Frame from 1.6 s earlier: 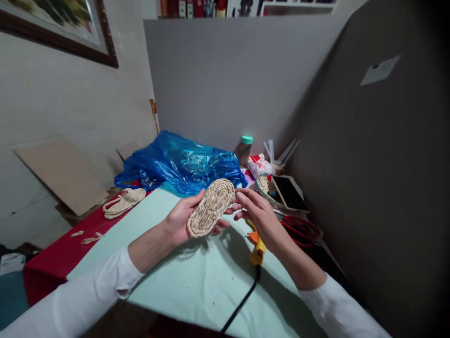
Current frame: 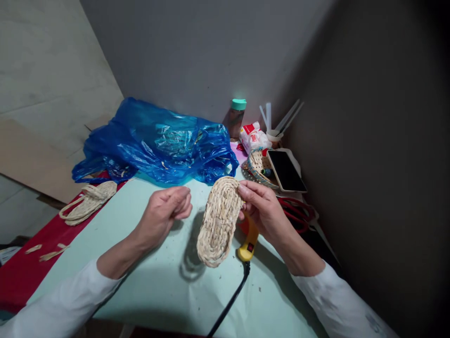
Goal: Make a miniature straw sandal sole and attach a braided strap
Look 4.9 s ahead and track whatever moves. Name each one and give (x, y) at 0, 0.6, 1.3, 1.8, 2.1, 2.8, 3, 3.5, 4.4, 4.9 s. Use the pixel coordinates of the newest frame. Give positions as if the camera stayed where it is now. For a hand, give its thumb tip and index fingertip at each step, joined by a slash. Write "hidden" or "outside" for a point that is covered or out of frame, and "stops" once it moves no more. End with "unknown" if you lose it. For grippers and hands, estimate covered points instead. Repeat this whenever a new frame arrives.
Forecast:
woven straw sandal sole: (219, 222) (203, 228) (208, 234) (212, 224) (206, 223) (209, 224) (200, 216) (186, 197) (194, 203) (200, 207)
left hand: (190, 188)/(173, 212) (218, 216)/(213, 193) (201, 204)/(188, 221) (194, 193)/(192, 192) (210, 211)/(208, 212) (212, 214)/(203, 214) (202, 204)/(201, 202) (183, 190)/(193, 185) unknown
right hand: (236, 188)/(234, 197) (220, 200)/(220, 209) (220, 202)/(221, 213) (227, 194)/(229, 206) (211, 211)/(212, 204) (223, 198)/(227, 195) (237, 188)/(238, 188) (232, 199)/(238, 213) (193, 241)/(193, 223) (207, 226)/(205, 231)

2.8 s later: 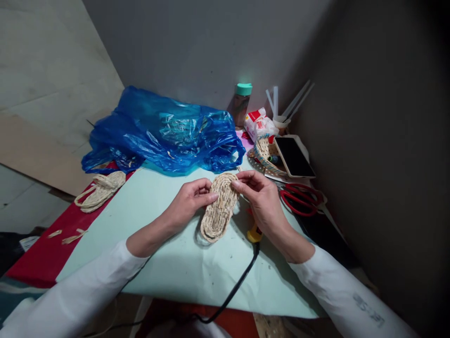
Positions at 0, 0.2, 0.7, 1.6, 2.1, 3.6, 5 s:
woven straw sandal sole: (219, 207) (210, 200) (195, 182) (204, 188) (210, 191) (211, 188) (148, 199)
left hand: (222, 197)/(213, 198) (212, 188)/(210, 187) (192, 175)/(201, 171) unknown
right hand: (233, 182)/(236, 179) (247, 172)/(247, 173) (242, 182)/(248, 196) (206, 222)/(205, 206) (219, 208)/(217, 212) (214, 209)/(218, 218) (219, 237)/(200, 241)

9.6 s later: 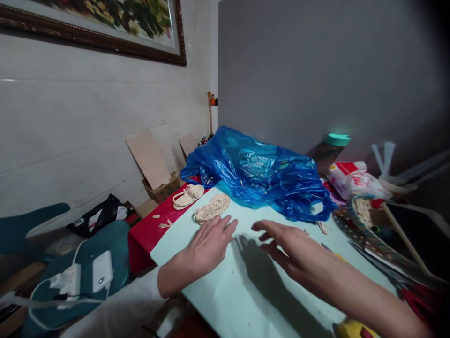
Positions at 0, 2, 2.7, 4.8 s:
blue plastic bag: (255, 172) (255, 172) (239, 159) hidden
left hand: (228, 236)/(236, 221) (335, 224)/(345, 203) (282, 164)/(278, 161) unknown
right hand: (267, 245)/(251, 235) (405, 282)/(374, 254) (278, 183)/(279, 173) unknown

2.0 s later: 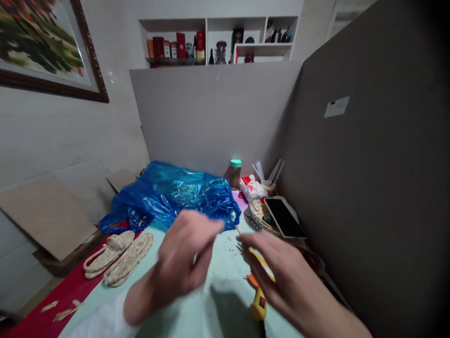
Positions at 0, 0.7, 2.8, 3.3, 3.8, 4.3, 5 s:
dried corn husk: hidden hidden hidden (230, 191) (244, 215) (252, 225) (244, 234)
left hand: (211, 234)/(215, 217) (206, 189)/(204, 186) unknown
right hand: (248, 255)/(235, 244) (204, 206)/(203, 197) unknown

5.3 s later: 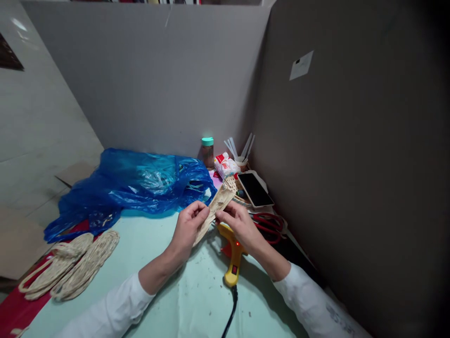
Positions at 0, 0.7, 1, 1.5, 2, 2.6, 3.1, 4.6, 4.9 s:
dried corn husk: (214, 211) (206, 215) (205, 220) (205, 223) outside (303, 336) (258, 291) (205, 208) (201, 215)
left hand: (214, 209)/(207, 217) (205, 202)/(199, 212) (209, 203)/(203, 211) (210, 207)/(203, 213) outside (295, 310)/(277, 308) (245, 264)/(234, 266) (210, 208)/(204, 204) (201, 208)/(196, 206)
right hand: (214, 212)/(214, 212) (211, 213)/(211, 208) (213, 213)/(216, 213) (212, 217)/(212, 217) outside (317, 294)/(294, 263) (275, 256)/(286, 287) (203, 204)/(207, 210) (205, 212)/(206, 214)

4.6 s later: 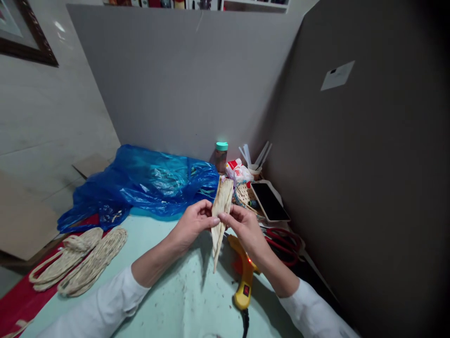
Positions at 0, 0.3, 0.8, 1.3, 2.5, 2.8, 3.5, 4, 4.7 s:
dried corn husk: (220, 218) (215, 225) (214, 232) (206, 242) (204, 262) (211, 255) (213, 255) (218, 248) (220, 254)
left hand: (226, 219)/(219, 214) (216, 218)/(210, 214) (209, 224)/(204, 224) (212, 231)/(210, 227) (218, 251)/(219, 263) (214, 234)/(213, 235) (213, 240)/(213, 241) (217, 234)/(217, 239) (224, 231)/(222, 230)
right hand: (219, 213)/(221, 220) (220, 222)/(221, 224) (223, 229)/(223, 236) (216, 236)/(218, 248) (213, 240)/(209, 239) (215, 234)/(211, 229) (212, 240)/(210, 234) (217, 235)/(217, 235) (224, 234)/(214, 228)

